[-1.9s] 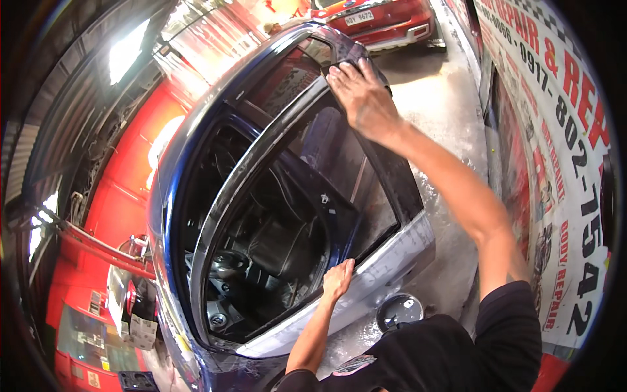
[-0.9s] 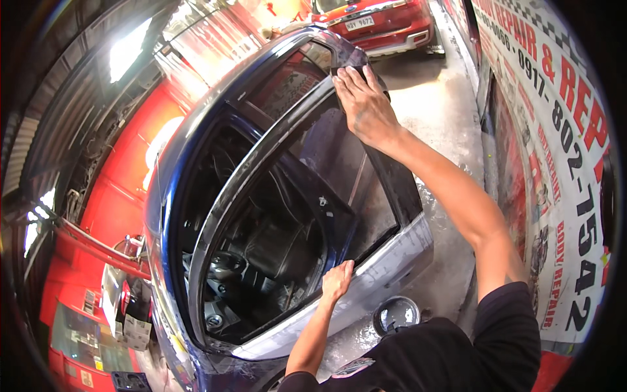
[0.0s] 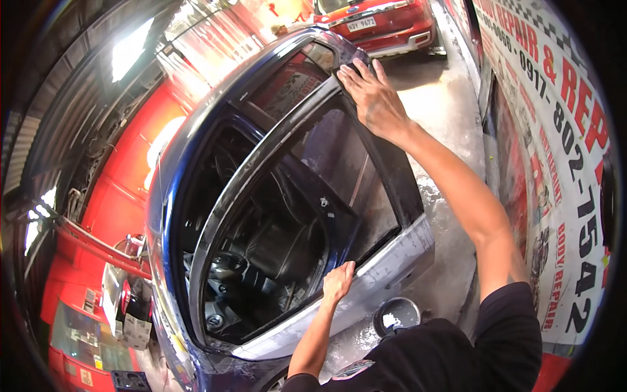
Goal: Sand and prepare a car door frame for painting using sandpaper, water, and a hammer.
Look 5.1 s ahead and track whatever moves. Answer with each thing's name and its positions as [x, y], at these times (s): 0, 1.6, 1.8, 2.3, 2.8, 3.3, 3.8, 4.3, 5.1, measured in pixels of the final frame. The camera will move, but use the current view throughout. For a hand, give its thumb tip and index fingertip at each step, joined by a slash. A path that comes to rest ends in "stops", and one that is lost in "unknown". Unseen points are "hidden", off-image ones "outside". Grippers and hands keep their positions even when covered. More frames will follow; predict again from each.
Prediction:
small dark piece of sandpaper: [353, 73] [357, 77] [349, 72] [380, 69] [372, 81] [380, 67] [385, 69] [360, 69] [371, 68]
left hand: [353, 261]/[352, 264] [353, 264]/[351, 266] [353, 263]/[351, 265] [353, 260]/[351, 264] [353, 262]/[351, 267] [353, 261]/[350, 267] [373, 241]/[371, 236] [387, 238]/[378, 232] [388, 238]/[379, 232]
right hand: [357, 94]/[342, 72] [371, 93]/[351, 72] [361, 88]/[341, 68] [393, 84]/[377, 58] [372, 101]/[367, 72] [367, 73]/[376, 59] [379, 62]/[378, 61] [352, 65]/[362, 62] [357, 64]/[367, 59]

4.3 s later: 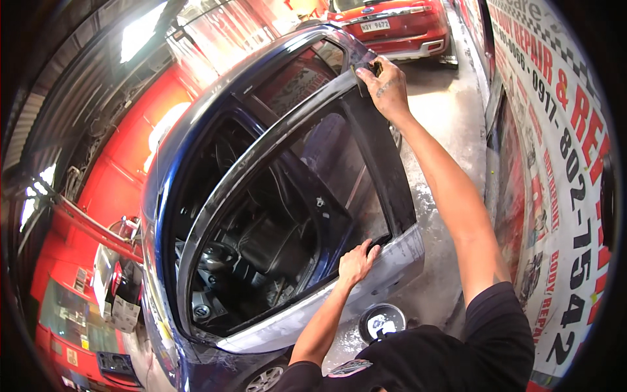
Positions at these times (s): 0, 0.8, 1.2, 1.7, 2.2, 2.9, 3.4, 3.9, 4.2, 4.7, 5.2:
small dark piece of sandpaper: [367, 74] [379, 75] [370, 67] [372, 73] [364, 67] [366, 65] [386, 69] [336, 70] [384, 58] [347, 74] [286, 116]
left hand: [378, 247]/[369, 240] [379, 247]/[370, 239] [378, 248]/[368, 241] [377, 246]/[368, 239] [376, 246]/[367, 239] [377, 246]/[368, 239] [376, 245]/[367, 239] [377, 244]/[368, 238] [380, 244]/[370, 238] [349, 268]/[335, 261] [347, 269]/[333, 260]
right hand: [359, 70]/[369, 68] [365, 69]/[375, 65] [361, 66]/[370, 62] [363, 74]/[372, 67] [359, 72]/[367, 65] [360, 67]/[368, 61] [369, 69]/[380, 63] [332, 74]/[341, 66] [376, 58]/[379, 49] [349, 96]/[342, 73] [296, 142]/[283, 122]

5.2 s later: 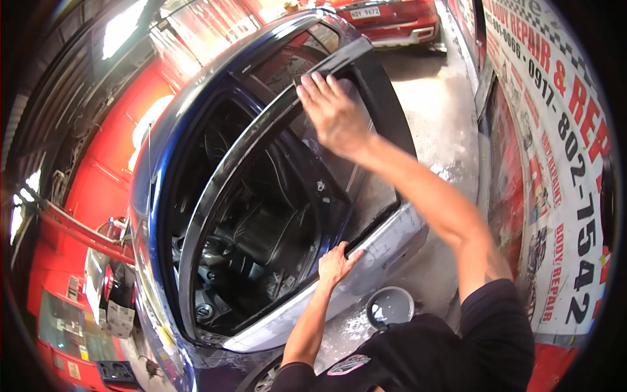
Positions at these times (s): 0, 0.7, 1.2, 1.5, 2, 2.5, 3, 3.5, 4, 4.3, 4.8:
small dark piece of sandpaper: [308, 83] [327, 76] [331, 80] [349, 65] [341, 69] [323, 83] [336, 76] [329, 83] [362, 58] [367, 51] [321, 79]
right hand: [319, 112]/[304, 89] [334, 100]/[320, 77] [329, 106]/[323, 81] [347, 88]/[340, 63] [349, 93]/[331, 70] [326, 110]/[315, 84] [342, 102]/[327, 79] [333, 110]/[322, 86] [364, 79]/[350, 56] [368, 70]/[357, 49] [330, 104]/[316, 80]

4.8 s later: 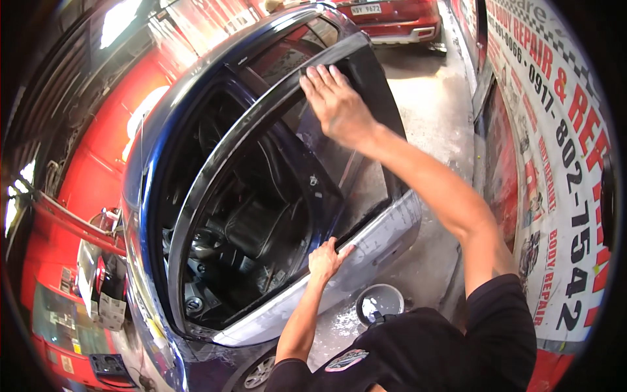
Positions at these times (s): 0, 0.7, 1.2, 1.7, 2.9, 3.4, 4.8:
small dark piece of sandpaper: [315, 74] [351, 56] [322, 70] [354, 41] [313, 78] [309, 84] [270, 96]
right hand: [323, 100]/[309, 75] [355, 77]/[342, 55] [326, 95]/[314, 71] [355, 59]/[341, 39] [313, 109]/[301, 81] [315, 113]/[299, 88] [272, 113]/[257, 100]

